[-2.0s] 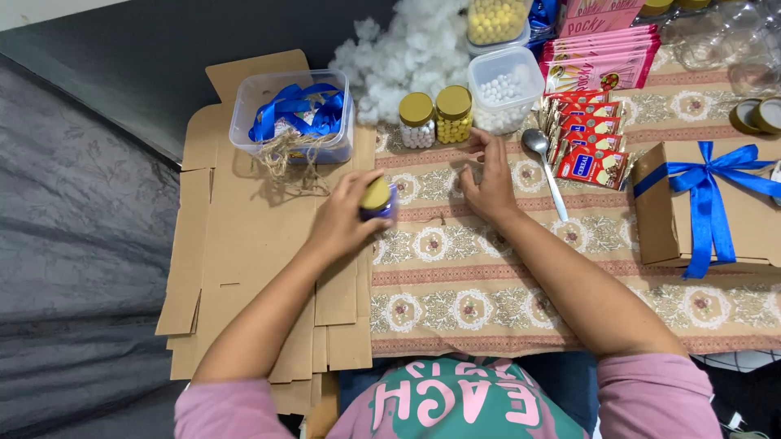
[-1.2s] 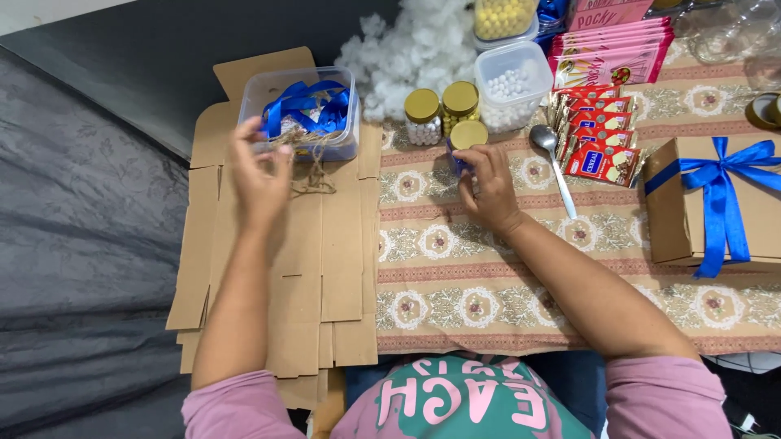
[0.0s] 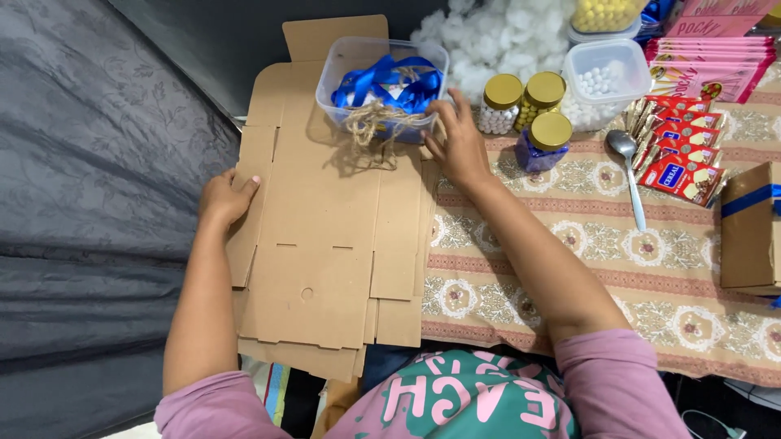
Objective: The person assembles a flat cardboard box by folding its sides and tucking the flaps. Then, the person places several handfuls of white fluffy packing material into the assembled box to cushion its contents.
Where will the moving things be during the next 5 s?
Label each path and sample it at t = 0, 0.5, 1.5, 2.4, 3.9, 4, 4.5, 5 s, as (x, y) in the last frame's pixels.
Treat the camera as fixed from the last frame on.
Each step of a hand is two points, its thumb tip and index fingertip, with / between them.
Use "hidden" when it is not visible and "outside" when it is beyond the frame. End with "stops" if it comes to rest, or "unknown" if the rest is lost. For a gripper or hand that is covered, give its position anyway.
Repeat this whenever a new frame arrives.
clear tub of blue ribbons and twine: (383, 89) (395, 85) (314, 65) stops
brown folding cardboard box: (332, 198) (321, 196) (144, 121) (440, 165) (452, 160) (457, 162) (490, 170) (479, 168)
left hand: (254, 179)/(232, 172) (235, 172)/(227, 161) outside (304, 218)/(301, 188) (333, 142)/(320, 110) (350, 146)/(331, 107) (397, 149)/(375, 118) (405, 160)/(402, 141)
right hand: (425, 132)/(427, 109) (432, 133)/(443, 120) (385, 165)/(391, 119) (565, 210)/(563, 200) (557, 249)/(564, 245) (563, 262)/(567, 274) (569, 277)/(574, 275) (594, 288)/(587, 273)

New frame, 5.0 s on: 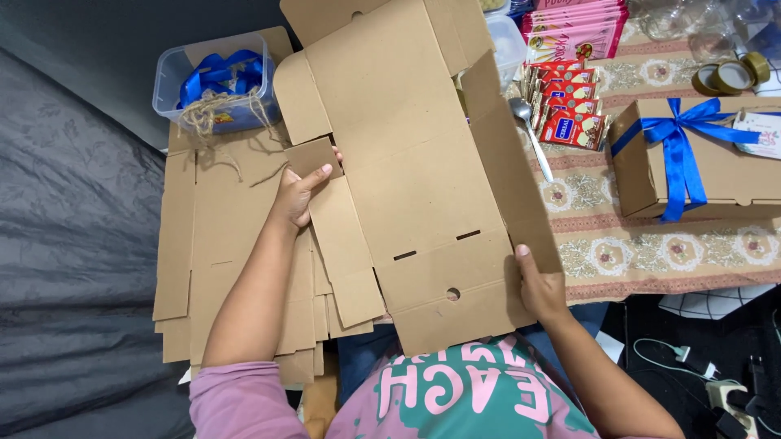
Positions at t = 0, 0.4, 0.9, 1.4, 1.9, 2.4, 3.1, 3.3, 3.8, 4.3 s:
brown folding cardboard box: (403, 159) (398, 163) (386, 166) (385, 156) (352, 135) (365, 151) (370, 152) (369, 156) (369, 165) (367, 165)
left hand: (334, 164)/(329, 148) (316, 159)/(303, 156) (276, 157)/(291, 142) (298, 174)/(310, 136) (257, 119)/(259, 95) (309, 142)/(307, 113) (282, 150)/(263, 116) (257, 213)/(239, 169) (293, 294)/(309, 271) (364, 336)/(373, 277)
right hand: (525, 248)/(517, 236) (480, 277)/(502, 219) (469, 290)/(481, 229) (478, 281)/(475, 228) (476, 247)/(464, 197) (458, 247)/(452, 199) (455, 250)/(448, 209) (474, 238)/(460, 207) (498, 267)/(463, 253) (497, 259)/(464, 255)

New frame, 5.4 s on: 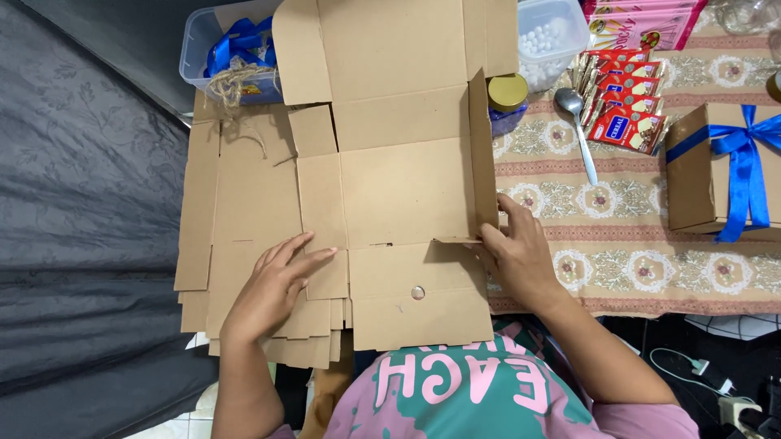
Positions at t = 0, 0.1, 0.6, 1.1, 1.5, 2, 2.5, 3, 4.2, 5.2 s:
brown folding cardboard box: (403, 149) (404, 149) (405, 149) (404, 147) (403, 147) (404, 145) (406, 142) (404, 136) (406, 131) (404, 126)
left hand: (303, 282)/(334, 255) (295, 280)/(331, 260) (304, 270)/(315, 262) (360, 253)/(355, 243) (356, 248)/(352, 234) (353, 257)/(343, 235) (318, 278)/(328, 231) (355, 253)/(345, 256) (356, 254)/(360, 243) (332, 146)/(314, 126)
right hand: (475, 243)/(488, 237) (473, 243)/(487, 239) (471, 242)/(485, 238) (467, 244)/(464, 228) (471, 242)/(471, 231) (490, 313)/(482, 233) (489, 290)/(479, 232) (485, 238)/(496, 221) (457, 239)/(448, 234) (451, 248)/(444, 234)

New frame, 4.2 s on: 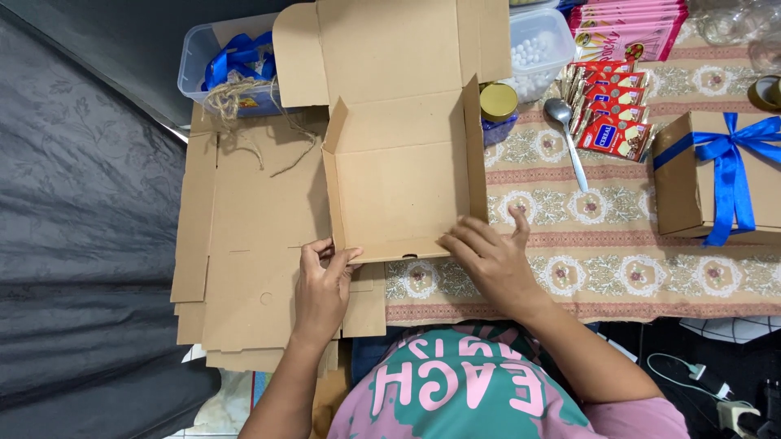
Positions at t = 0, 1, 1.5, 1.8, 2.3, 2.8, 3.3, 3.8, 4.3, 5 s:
gold-lidded jar of purple candies: (497, 112) (497, 112) (497, 112) (497, 112) (497, 112) (497, 112) (529, 120) (571, 110) stops
gold-lidded jar of white candies: hidden hidden hidden hidden hidden (437, 78) (437, 78) (437, 78) (451, 112) (483, 141)
gold-lidded jar of yellow candies: hidden hidden hidden hidden (477, 64) (477, 64) (477, 64) (477, 64) (492, 91) (529, 125)
brown folding cardboard box: (400, 143) (398, 139) (402, 136) (406, 138) (380, 134) (343, 127) (340, 117) (342, 118) (340, 120) (377, 92)
left hand: (353, 265)/(357, 253) (328, 159)/(310, 139) (334, 152)/(341, 134) (339, 152)/(356, 145) (314, 153)/(337, 150) (270, 142)/(303, 141) (273, 140)/(290, 139) (273, 144)/(290, 142) (276, 138)/(289, 142) (312, 99)/(322, 100)
right hand: (452, 248)/(443, 243) (447, 257)/(439, 243) (474, 163)/(499, 98) (468, 167)/(470, 123) (492, 150)/(475, 120) (488, 145)/(481, 112) (510, 139)/(523, 117) (458, 112)/(445, 54) (463, 139)/(451, 98) (483, 165)/(481, 122)

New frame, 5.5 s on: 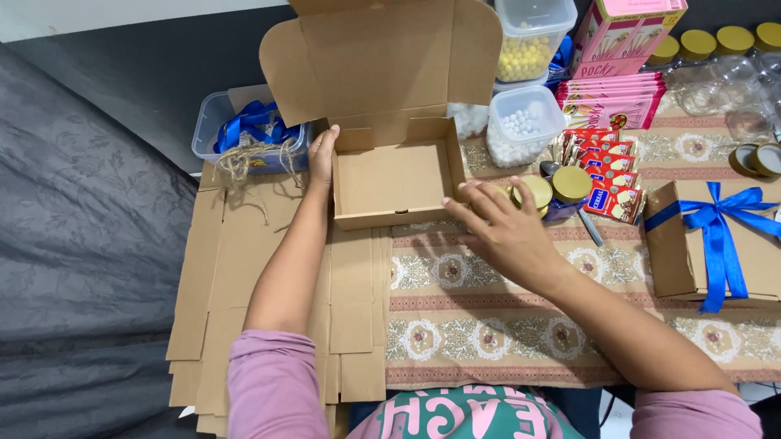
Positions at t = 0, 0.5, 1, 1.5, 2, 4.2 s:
left hand: (336, 130)/(338, 137) (341, 129)/(339, 117) (364, 187)/(347, 147) (385, 213)/(375, 194) (385, 211)/(371, 204) (365, 210)/(334, 175)
right hand: (459, 240)/(445, 201) (452, 226)/(443, 207) (446, 221)/(433, 202) (450, 227)/(434, 204) (457, 217)/(439, 197) (579, 29)/(591, 19)

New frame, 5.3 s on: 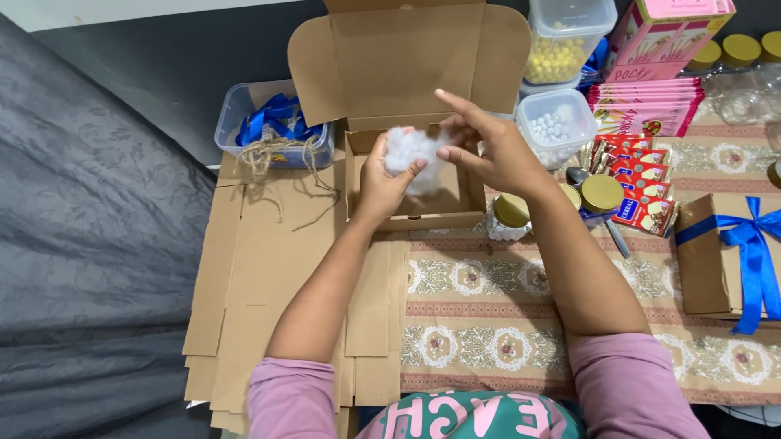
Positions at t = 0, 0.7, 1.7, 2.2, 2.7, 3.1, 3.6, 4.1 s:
handful of white fluffy stuffing: (412, 157) (415, 167) (422, 165) (420, 156) (425, 152) (423, 170) (421, 159) (423, 156)
left hand: (435, 161)/(415, 130) (434, 169)/(420, 143) (446, 169)/(430, 151) (426, 157)/(416, 146) (420, 150)/(399, 127) (453, 177)/(430, 147) (426, 160)/(409, 144) (429, 173)/(395, 125)
right hand: (441, 157)/(436, 102) (445, 138)/(443, 130) (435, 157)/(433, 134) (445, 145)/(445, 117) (447, 159)/(448, 122) (438, 151)/(437, 145) (443, 165)/(443, 123) (451, 153)/(450, 117)

